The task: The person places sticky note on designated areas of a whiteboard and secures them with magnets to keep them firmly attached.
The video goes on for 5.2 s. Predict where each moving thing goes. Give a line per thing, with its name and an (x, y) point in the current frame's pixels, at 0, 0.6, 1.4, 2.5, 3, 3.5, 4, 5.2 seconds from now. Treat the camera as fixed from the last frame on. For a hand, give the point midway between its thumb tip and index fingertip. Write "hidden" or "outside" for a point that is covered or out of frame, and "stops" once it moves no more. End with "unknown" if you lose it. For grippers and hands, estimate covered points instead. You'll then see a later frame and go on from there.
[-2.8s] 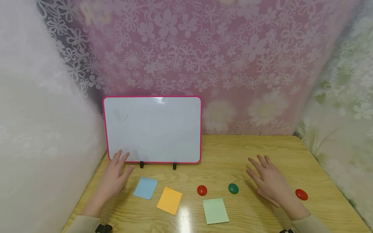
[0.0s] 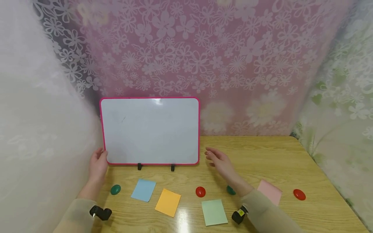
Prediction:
pink-framed whiteboard: (152, 131) (152, 131) (152, 131) (159, 133) (171, 133) (184, 133) (198, 132) (203, 131)
left hand: (108, 149) (107, 148) (109, 149) (117, 153) (129, 153) (141, 152) (153, 149) (159, 148)
right hand: (211, 150) (204, 144) (202, 145) (210, 145) (222, 145) (234, 146) (247, 146) (252, 146)

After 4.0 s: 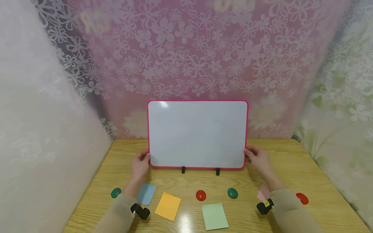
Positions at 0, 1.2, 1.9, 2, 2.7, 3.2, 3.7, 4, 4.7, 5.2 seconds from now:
left hand: (154, 152) (160, 150) (155, 158) (155, 161) (155, 178) (151, 187) (149, 188) stops
right hand: (247, 149) (253, 148) (258, 155) (259, 157) (272, 176) (291, 193) (298, 198) (303, 200) stops

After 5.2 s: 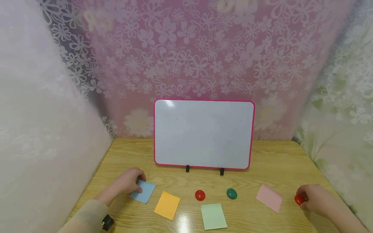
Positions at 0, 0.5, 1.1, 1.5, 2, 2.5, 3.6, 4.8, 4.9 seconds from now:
blue sticky note: (143, 192) (143, 192) (144, 192) (144, 191) (143, 191) (144, 190) (146, 184) (153, 180) (154, 180)
round red magnet: (300, 200) (299, 200) (300, 200) (300, 201) (298, 200) (297, 200) (286, 190) (269, 186) (267, 186)
left hand: (147, 187) (147, 186) (148, 184) (147, 182) (146, 182) (146, 181) (147, 174) (151, 171) (151, 171)
right hand: (301, 202) (301, 203) (302, 203) (300, 202) (297, 201) (296, 201) (286, 192) (269, 188) (267, 187)

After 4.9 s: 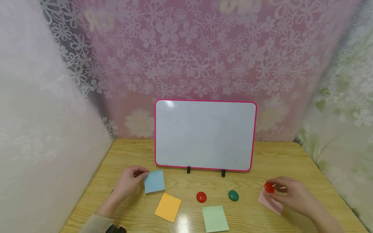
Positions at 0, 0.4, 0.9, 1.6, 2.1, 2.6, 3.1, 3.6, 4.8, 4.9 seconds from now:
blue sticky note: (154, 182) (157, 181) (161, 181) (164, 177) (166, 173) (170, 169) (172, 163) (173, 159) (177, 143) (178, 142)
round red magnet: (269, 188) (262, 186) (253, 185) (242, 179) (234, 175) (225, 170) (215, 163) (207, 156) (193, 139) (191, 137)
left hand: (152, 173) (155, 172) (159, 171) (163, 168) (166, 163) (170, 159) (172, 154) (173, 150) (176, 135) (177, 133)
right hand: (270, 189) (263, 187) (254, 186) (244, 180) (236, 176) (227, 172) (218, 166) (209, 159) (195, 141) (193, 139)

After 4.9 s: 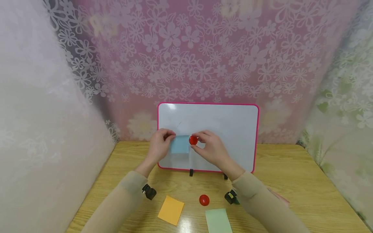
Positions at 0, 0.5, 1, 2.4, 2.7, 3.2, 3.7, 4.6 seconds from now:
blue sticky note: (180, 144) (180, 137) (178, 132) (175, 123) stops
round red magnet: (193, 140) (189, 134) (185, 127) (180, 116) stops
left hand: (179, 136) (180, 128) (179, 122) (176, 112) stops
right hand: (196, 142) (191, 135) (187, 128) (183, 116) stops

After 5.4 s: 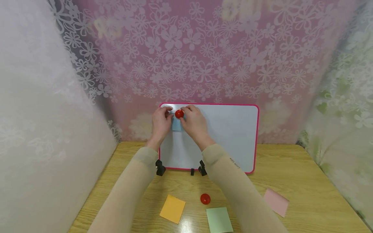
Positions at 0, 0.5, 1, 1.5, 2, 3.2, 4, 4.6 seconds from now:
left hand: (176, 112) (176, 112) (179, 115) (181, 119) (184, 125) (187, 139) (187, 147) (186, 155)
right hand: (185, 113) (188, 113) (192, 114) (196, 117) (199, 121) (206, 136) (211, 147) (217, 153)

